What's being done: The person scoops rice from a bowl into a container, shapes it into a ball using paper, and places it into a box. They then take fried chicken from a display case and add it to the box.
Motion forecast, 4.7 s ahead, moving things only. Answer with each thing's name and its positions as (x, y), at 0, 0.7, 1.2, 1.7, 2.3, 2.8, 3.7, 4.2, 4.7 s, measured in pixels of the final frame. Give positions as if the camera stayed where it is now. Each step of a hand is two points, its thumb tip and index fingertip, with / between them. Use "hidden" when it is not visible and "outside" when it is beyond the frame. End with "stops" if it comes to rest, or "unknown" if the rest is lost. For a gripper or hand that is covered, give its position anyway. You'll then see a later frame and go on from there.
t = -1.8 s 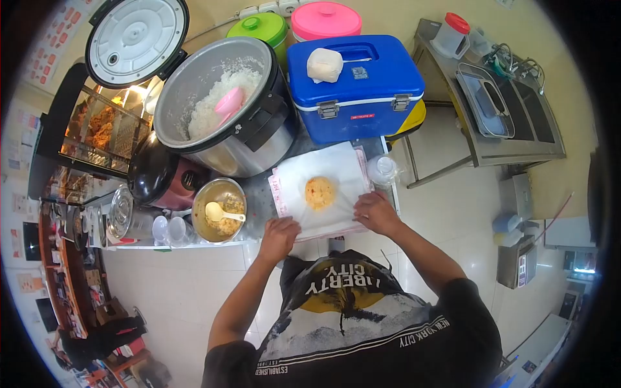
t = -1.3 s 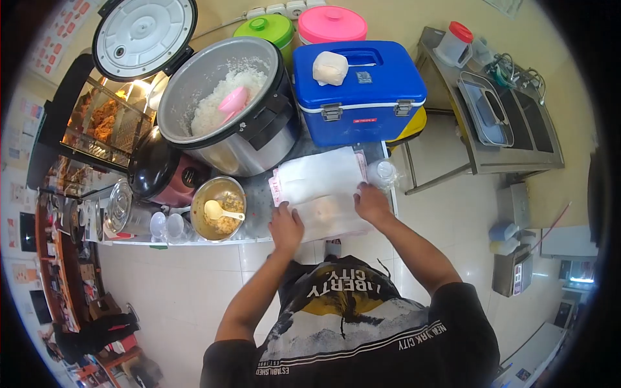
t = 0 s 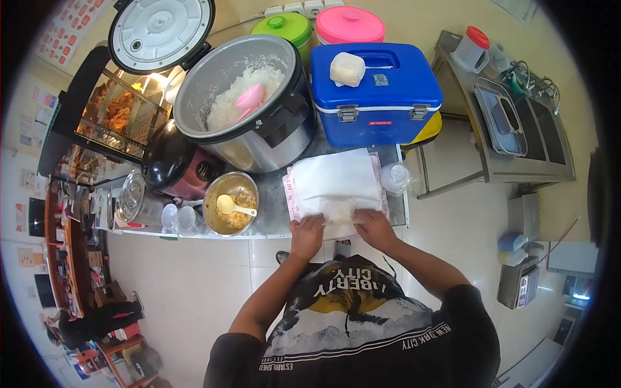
rice ball in white wrapping paper: (338, 212) (338, 207) (340, 207) (300, 221) (213, 239) (218, 225) stops
steel bowl of seasoned rice with cream spoon: (231, 203) (231, 203) (231, 203) (231, 203) (261, 206) (330, 191) stops
pink rice scoop and paddle: (250, 98) (250, 98) (250, 98) (250, 98) (250, 98) (250, 98) outside (228, 59) (164, 101)
large rice cooker lid: (161, 29) (161, 29) (161, 29) (161, 29) (161, 29) (161, 29) (170, 13) (210, 89) (210, 89)
left hand: (324, 226)/(322, 219) (321, 210)/(319, 206) (333, 199)/(329, 207) (290, 218)/(294, 216) (202, 235)/(204, 241) (183, 213)/(179, 214) (125, 71)/(123, 64) (143, 214)/(137, 201) (213, 331)/(216, 333)
right hand: (357, 225)/(357, 213) (354, 206)/(358, 202) (349, 215)/(348, 206) (306, 195)/(298, 212) (285, 211)/(286, 213) (358, 182)/(369, 181) outside (212, 60)/(215, 51) (140, 153)/(150, 141)

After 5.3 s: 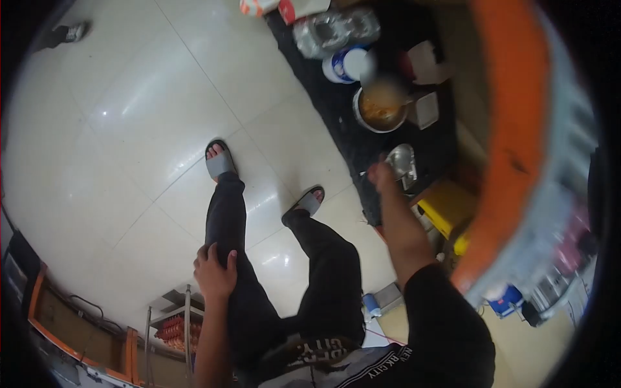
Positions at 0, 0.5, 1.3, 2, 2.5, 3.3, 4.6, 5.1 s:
steel bowl with orange sauce: (442, 176) (419, 154) (364, 163) (373, 154) stops
steel mixing bowl: hidden (395, 162) (395, 162) (403, 181) outside hidden hidden hidden
crumpled stained plastic glove: hidden hidden hidden (397, 180) (309, 299) hidden hidden hidden
left hand: (228, 252)/(213, 245) (250, 251)/(236, 244) (252, 250)/(240, 244) (260, 256)/(243, 249) outside/(280, 356) unknown
right hand: (381, 152)/(373, 164) (415, 167)/(414, 163) (365, 181)/(363, 181) (403, 198)/(402, 199) (403, 384)/(448, 371) unknown

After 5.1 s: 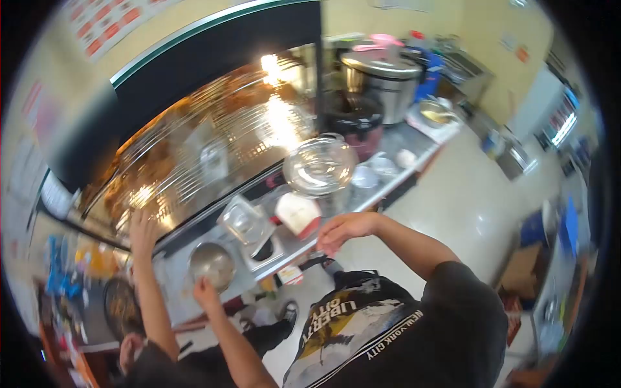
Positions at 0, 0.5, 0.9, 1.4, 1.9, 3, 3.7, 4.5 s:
rice ball in white wrapping paper: (406, 157) (406, 157) (404, 154) (353, 283) (270, 338) (196, 300) stops
left hand: (204, 278)/(203, 278) (264, 314)/(263, 322) (371, 308)/(364, 318) (332, 288)/(340, 275) (258, 339)/(262, 335) (188, 307)/(188, 311) (317, 375)/(331, 373) (310, 328)/(311, 330)
right hand: (324, 241)/(320, 249) (415, 157)/(419, 147) (410, 163)/(397, 150) (367, 290)/(331, 284) (338, 275)/(337, 266) (344, 256)/(348, 257) (286, 302)/(288, 299) (229, 302)/(231, 296)

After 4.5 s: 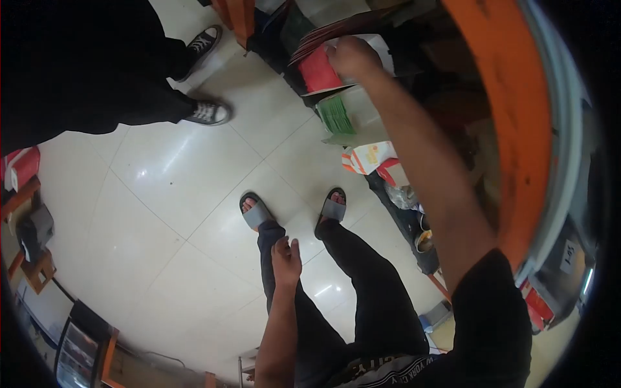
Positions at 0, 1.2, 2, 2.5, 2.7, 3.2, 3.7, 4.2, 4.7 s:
red and white paper takeaway box: (340, 66) (306, 197) hidden hidden hidden hidden hidden hidden hidden
left hand: (294, 243)/(287, 239) (226, 129)/(255, 132) unknown
right hand: (325, 48)/(337, 53) (301, 303)/(294, 290) unknown

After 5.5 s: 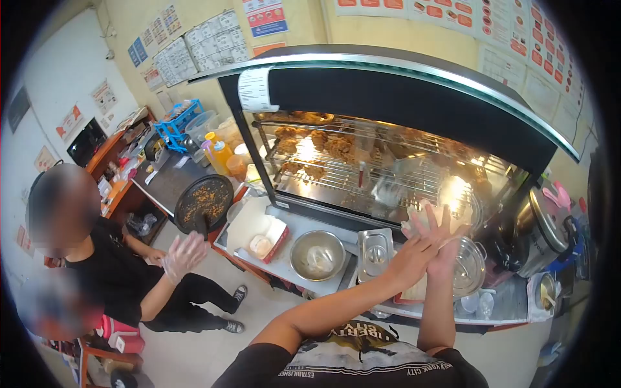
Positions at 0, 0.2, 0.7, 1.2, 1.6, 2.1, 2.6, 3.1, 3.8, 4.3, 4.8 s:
crumpled stained plastic glove: (318, 259) (318, 259) (318, 259) (318, 259) (318, 259) (318, 259) (318, 259) (318, 259) (320, 258) (332, 278) (265, 290)
piece of fried chicken: hidden hidden (483, 189) (483, 189) (483, 189) (483, 189) (481, 188) (487, 205) (496, 237) (284, 232) (268, 230)
left hand: (429, 259)/(435, 250) (447, 262)/(456, 255) (397, 297)/(404, 281) (301, 333)/(296, 330) (293, 337)/(287, 332) (347, 189)/(344, 169) (328, 112)/(330, 90) (294, 340)/(288, 334) (312, 258)/(306, 257) (309, 273)/(310, 277) (249, 287)/(251, 291)
right hand: (469, 225)/(446, 202) (499, 239)/(486, 207) (477, 204)/(485, 202) (489, 216)/(495, 211) (488, 221)/(486, 213) (484, 201)/(488, 185) (479, 205)/(485, 182) (486, 208)/(485, 200) (485, 239)/(500, 229) (286, 245)/(289, 216) (271, 224)/(272, 213)

